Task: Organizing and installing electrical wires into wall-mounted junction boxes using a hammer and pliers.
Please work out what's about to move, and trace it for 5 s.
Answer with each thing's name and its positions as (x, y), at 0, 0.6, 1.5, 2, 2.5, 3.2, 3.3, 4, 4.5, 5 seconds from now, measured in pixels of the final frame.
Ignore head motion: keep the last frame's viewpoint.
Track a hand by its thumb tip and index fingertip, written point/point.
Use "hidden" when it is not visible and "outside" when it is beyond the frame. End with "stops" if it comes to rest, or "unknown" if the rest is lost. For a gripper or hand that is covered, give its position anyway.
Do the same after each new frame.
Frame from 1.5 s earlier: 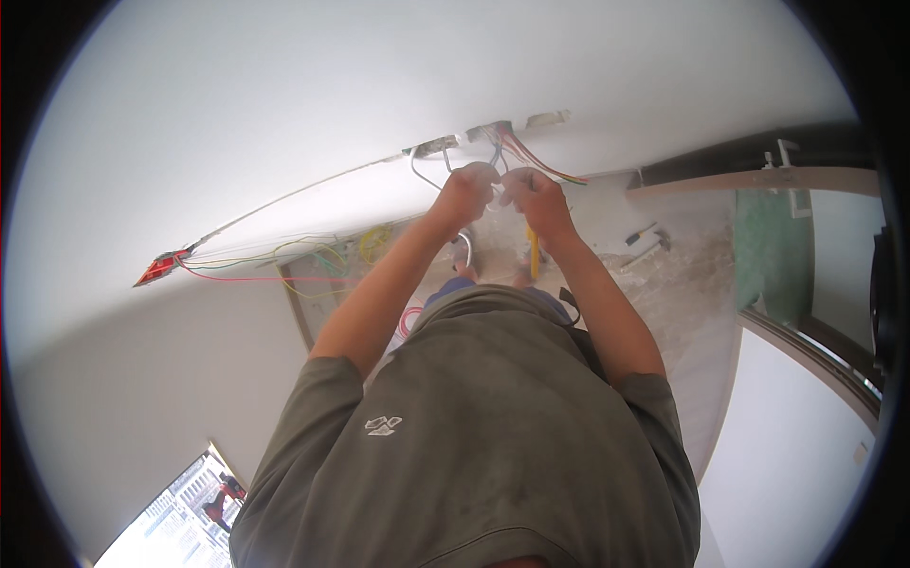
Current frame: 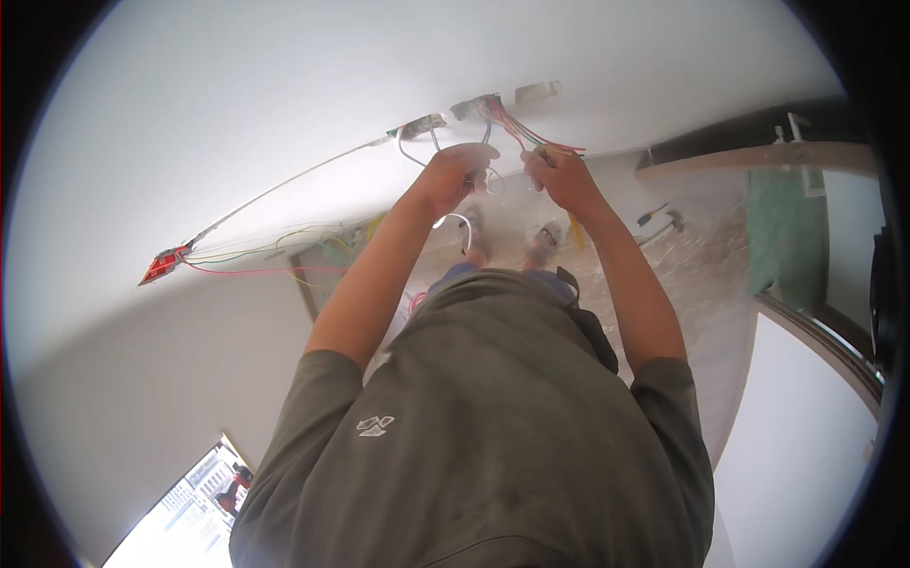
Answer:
yellow-handled pliers: (573, 216) (541, 241) (585, 233) (585, 228) (586, 223) (512, 179) (500, 175) (486, 165) stops
gray cable with thin white ends: (485, 148) (478, 146) (480, 142) (474, 141) (475, 136) (465, 144) (464, 144) stops
left hand: (484, 149)/(495, 158) (477, 144)/(487, 153) (475, 143)/(485, 157) (472, 156)/(464, 153) (459, 158)/(461, 152) (467, 158)/(466, 161) (467, 157)/(470, 166) (462, 156)/(460, 167) stops
right hand: (520, 157)/(525, 177) (487, 173)/(489, 182) (573, 181)/(557, 191) (588, 198)/(570, 203) (596, 203)/(584, 208) (517, 205)/(505, 182) (506, 199)/(493, 179) (487, 184)/(479, 179) (484, 181)/(480, 181) (479, 181)/(484, 192)

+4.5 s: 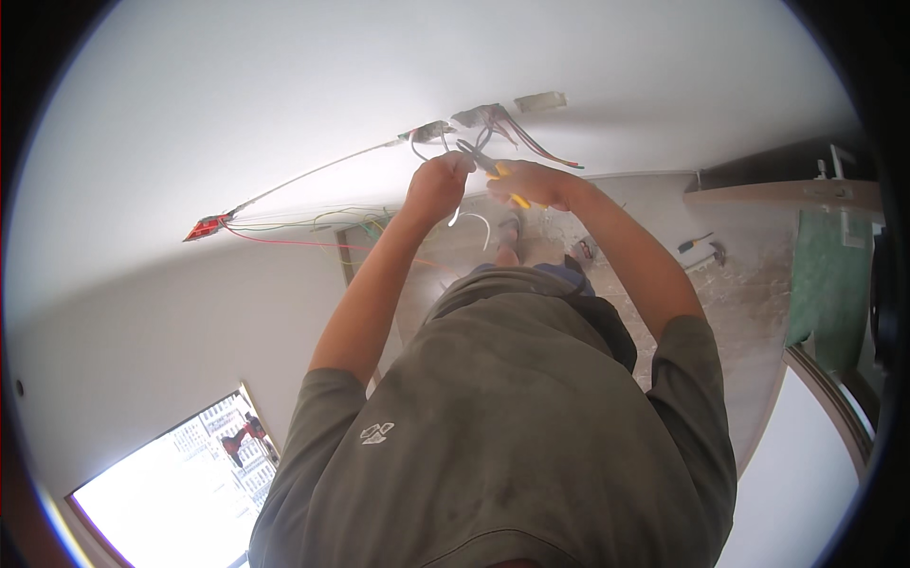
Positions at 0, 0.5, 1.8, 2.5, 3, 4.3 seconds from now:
yellow-handled pliers: (493, 169) (492, 170) (486, 176) (484, 176) (483, 174) (590, 235)
gray cable with thin white ends: (481, 143) (480, 144) (480, 151) (479, 149) (480, 149) (492, 165)
left hand: (464, 161)/(467, 167) (466, 159)/(467, 169) (462, 152)/(468, 172) (462, 155)/(466, 177) (466, 155)/(470, 178) (455, 251)/(464, 251)
right hand: (488, 187)/(489, 186) (488, 186)/(494, 197) (482, 192)/(470, 191) (480, 193)/(469, 189) (478, 190)/(475, 192) (585, 249)/(590, 245)

